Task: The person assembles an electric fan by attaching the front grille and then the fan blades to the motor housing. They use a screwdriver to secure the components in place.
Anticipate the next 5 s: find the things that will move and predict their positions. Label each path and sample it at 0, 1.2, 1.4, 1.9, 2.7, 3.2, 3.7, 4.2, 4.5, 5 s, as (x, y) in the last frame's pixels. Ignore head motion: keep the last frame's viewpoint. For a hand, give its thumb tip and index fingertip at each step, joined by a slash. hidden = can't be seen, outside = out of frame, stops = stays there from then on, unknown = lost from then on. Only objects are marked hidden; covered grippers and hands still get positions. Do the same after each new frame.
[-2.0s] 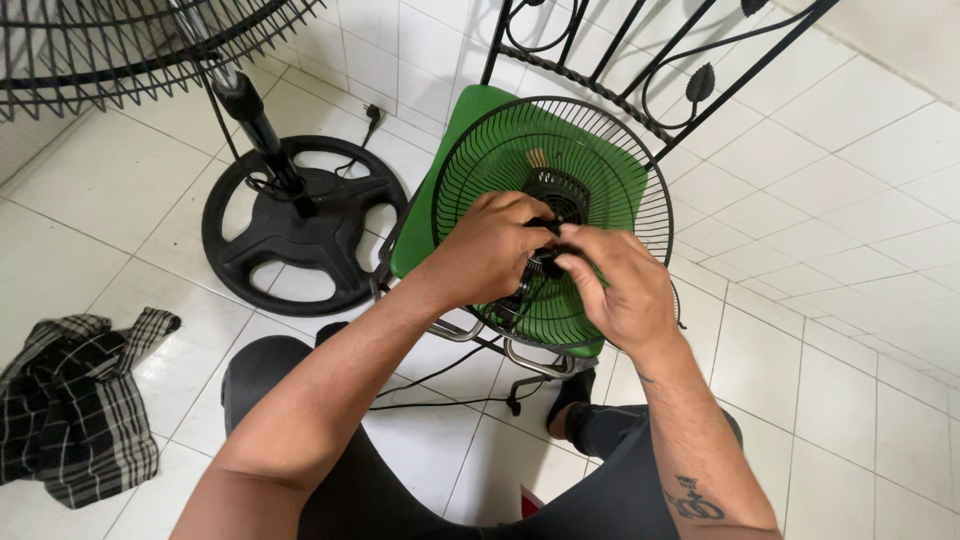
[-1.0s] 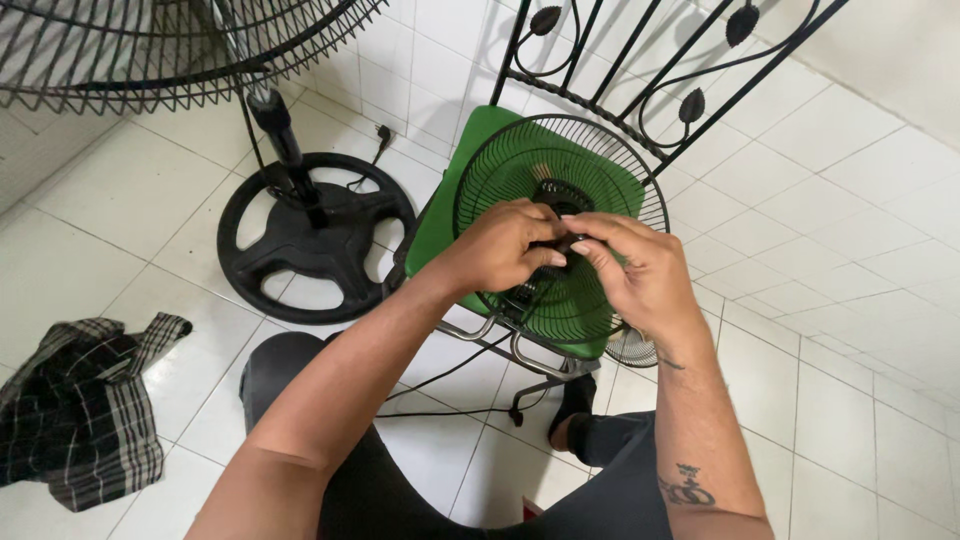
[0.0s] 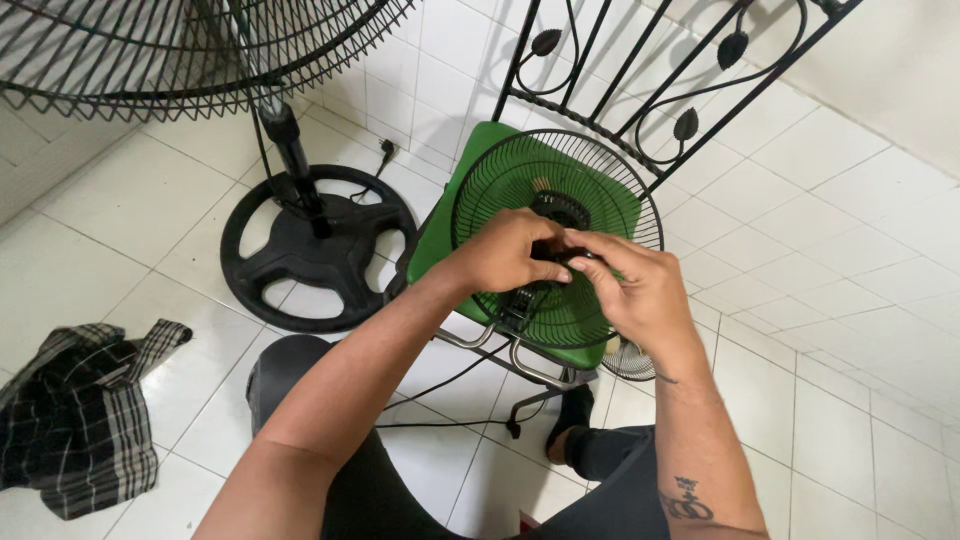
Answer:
small black fan with wire grille: (558, 240) (555, 236) (560, 237) (555, 238) (547, 250) (555, 247) (551, 249) (551, 245) (541, 227) (533, 243)
black-handled screwdriver: (571, 255) (564, 253) (568, 249) (587, 237) hidden hidden hidden (565, 259) (638, 156) (641, 201)
left hand: (566, 279)/(560, 249) (560, 275)/(559, 253) (564, 278)/(556, 259) (541, 257)/(543, 232) (477, 214)/(490, 195) (480, 213)/(486, 193) (478, 216)/(488, 197) (472, 210)/(478, 190) (493, 174)/(497, 137) (538, 187)/(535, 180)
right hand: (573, 260)/(571, 232) (565, 261)/(551, 231) (570, 254)/(560, 229) (572, 252)/(598, 233) (575, 285)/(578, 283) (574, 282)/(583, 278) (564, 276)/(568, 278) (575, 264)/(585, 256) (634, 163)/(639, 160) (630, 203)/(635, 194)

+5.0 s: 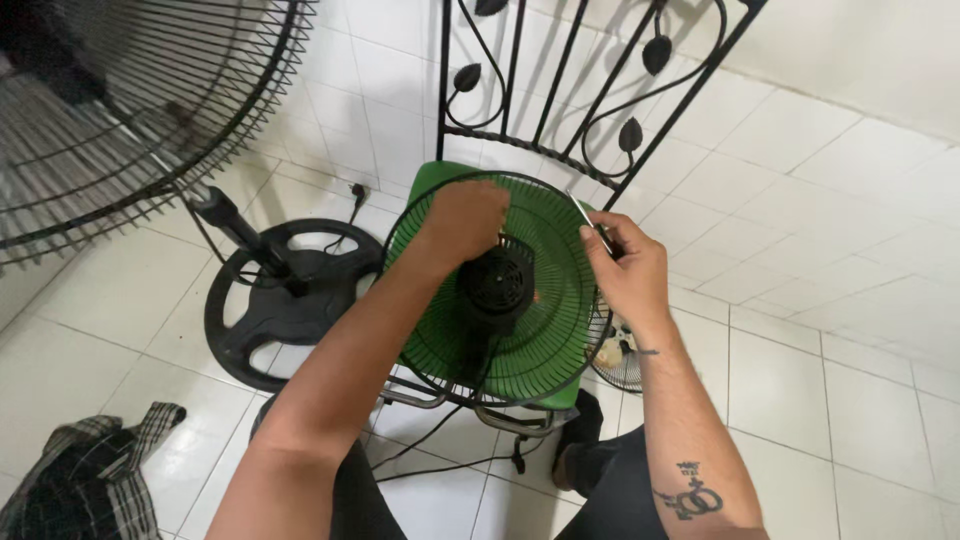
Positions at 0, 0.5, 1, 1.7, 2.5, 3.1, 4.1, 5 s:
black-handled screwdriver: (597, 229) (585, 244) (588, 249) (588, 244) (582, 244) (581, 244) (581, 236) (562, 228)
left hand: (497, 224)/(493, 218) (494, 229)/(502, 215) (506, 226)/(499, 217) (484, 234)/(496, 233) (498, 258)/(507, 260) (505, 254)/(512, 233) (508, 251)/(509, 245) (500, 265)/(510, 246)
right hand: (585, 234)/(590, 223) (574, 250)/(581, 234) (574, 252)/(580, 235) (579, 255)/(583, 239) (574, 253)/(576, 234) (571, 251)/(574, 231) (570, 248)/(572, 223) (561, 240)/(587, 202)

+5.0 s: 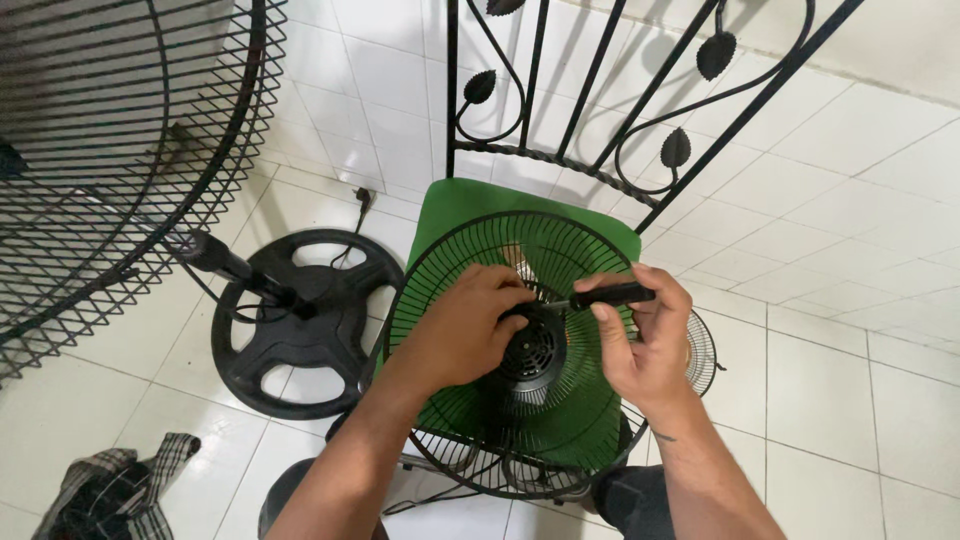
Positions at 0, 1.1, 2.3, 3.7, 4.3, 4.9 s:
black-handled screwdriver: (600, 295) (565, 292) (503, 290) (525, 292) hidden hidden
left hand: (520, 326)/(532, 300) (515, 318)/(525, 298) (516, 311)/(524, 292) (523, 314)/(529, 283) (523, 316)/(529, 291) (432, 279)/(405, 222)
right hand: (598, 306)/(634, 269) (555, 306)/(570, 273) (516, 301)/(499, 271) (549, 293)/(556, 269) (549, 300)/(533, 278) (560, 311)/(553, 290)

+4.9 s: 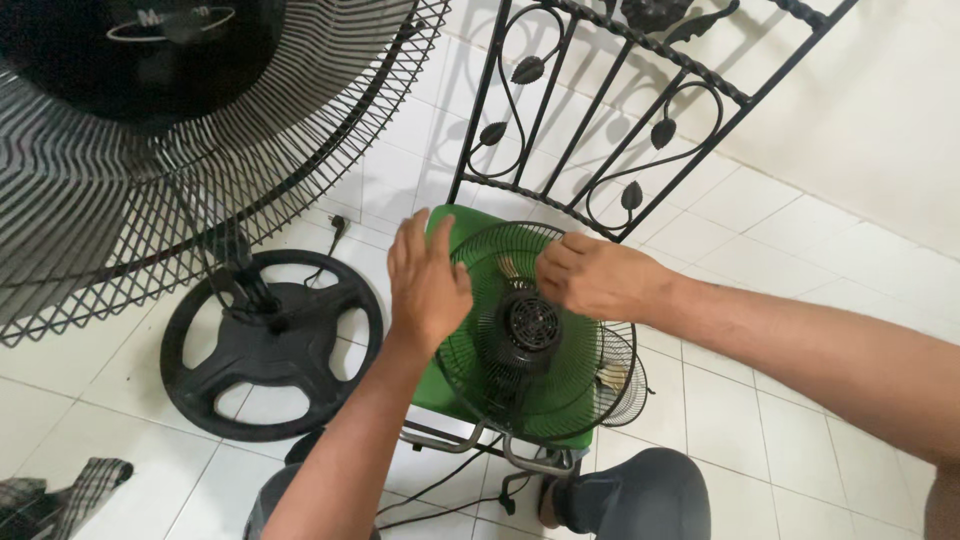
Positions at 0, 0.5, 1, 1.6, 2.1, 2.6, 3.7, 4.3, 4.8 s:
left hand: (460, 269)/(445, 221) (446, 285)/(457, 271) (451, 281)/(453, 258) (453, 289)/(454, 268) (455, 287)/(453, 265) (456, 288)/(455, 262) (448, 286)/(452, 262) (541, 352)/(519, 297) (540, 358)/(518, 299)
right hand: (569, 289)/(563, 274) (581, 273)/(569, 263) (574, 287)/(560, 253) (576, 300)/(556, 270) (580, 291)/(559, 266) (572, 293)/(568, 270) stops

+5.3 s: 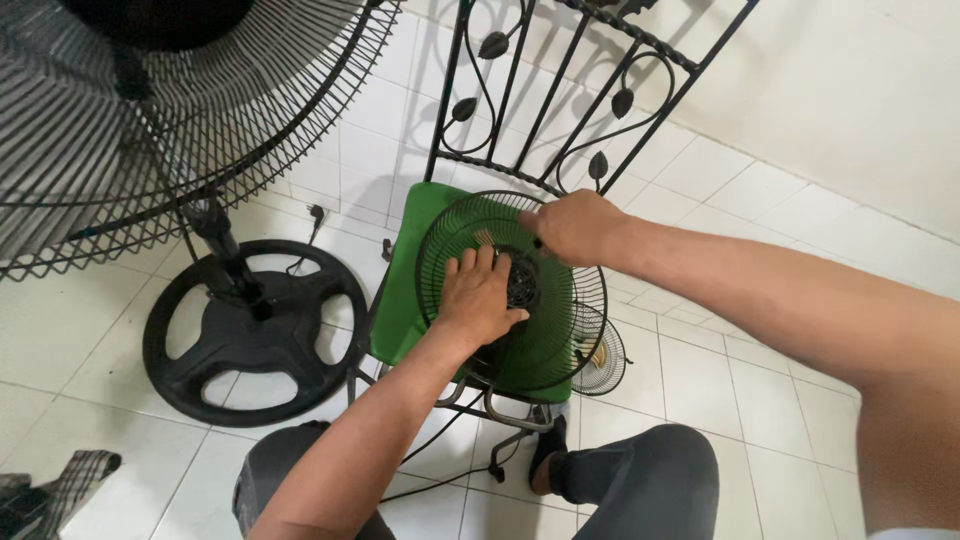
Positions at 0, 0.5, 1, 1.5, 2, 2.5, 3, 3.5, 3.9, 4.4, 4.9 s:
black-handled screwdriver: (537, 243) hidden hidden hidden hidden (567, 239) (522, 311) stops
left hand: (524, 315)/(504, 259) (527, 314)/(504, 260) (528, 314)/(507, 260) (529, 314)/(506, 263) (526, 317)/(504, 262) (506, 331)/(492, 253) (492, 330)/(487, 264) stops
right hand: (546, 251)/(537, 226) (545, 258)/(549, 247) (545, 244)/(548, 239) (555, 259)/(541, 253) (537, 253)/(542, 246) (575, 253)/(570, 223) (557, 320)/(541, 308) (552, 312)/(537, 304) (550, 313)/(540, 302) stops

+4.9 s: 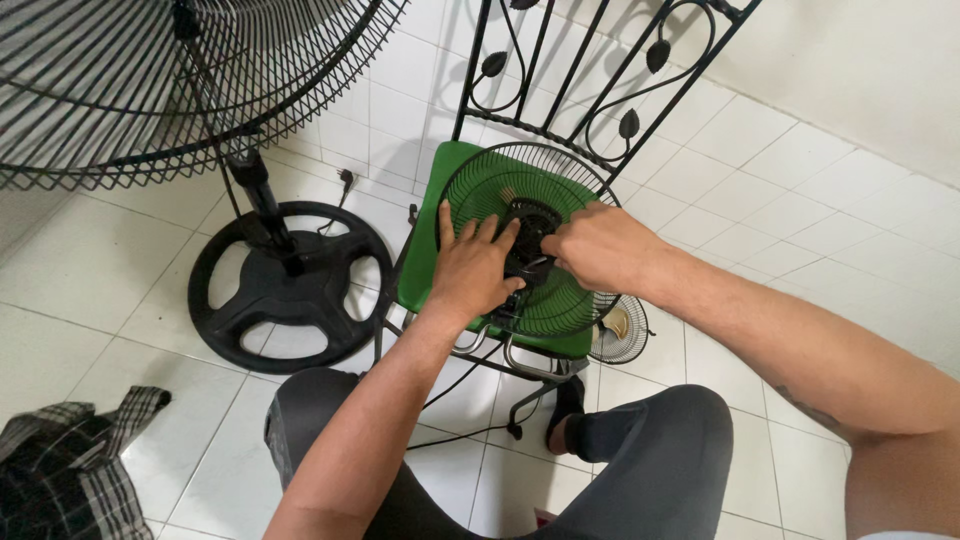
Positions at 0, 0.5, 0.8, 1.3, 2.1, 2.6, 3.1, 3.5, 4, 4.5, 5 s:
small black fan with wire grille: (530, 240) (530, 242) (533, 247) (532, 242) (552, 241) (557, 249) (537, 244) (547, 244) (572, 249) stops
black-handled screwdriver: (542, 260) (544, 253) (545, 248) (547, 241) (642, 291) (630, 277) (626, 249) (630, 253) (703, 297) (656, 344) (617, 349)
left hand: (519, 286)/(513, 219) (460, 245)/(452, 184) (456, 245)/(442, 189) (448, 240)/(436, 188) (560, 269)/(536, 209) (516, 232)/(497, 183) (440, 245)/(436, 224) (455, 238)/(439, 212) (656, 321)/(682, 304) (660, 337)/(671, 328) (641, 329)/(638, 319)
right hand: (565, 262)/(566, 254) (545, 270)/(556, 267) (554, 271)/(556, 266) (561, 253)/(574, 244) (640, 302)/(639, 308) (619, 276)/(619, 262) (617, 254)/(615, 249) (626, 255)/(620, 254) (688, 290)/(682, 305) (647, 344)/(640, 353) (605, 341)/(608, 347)

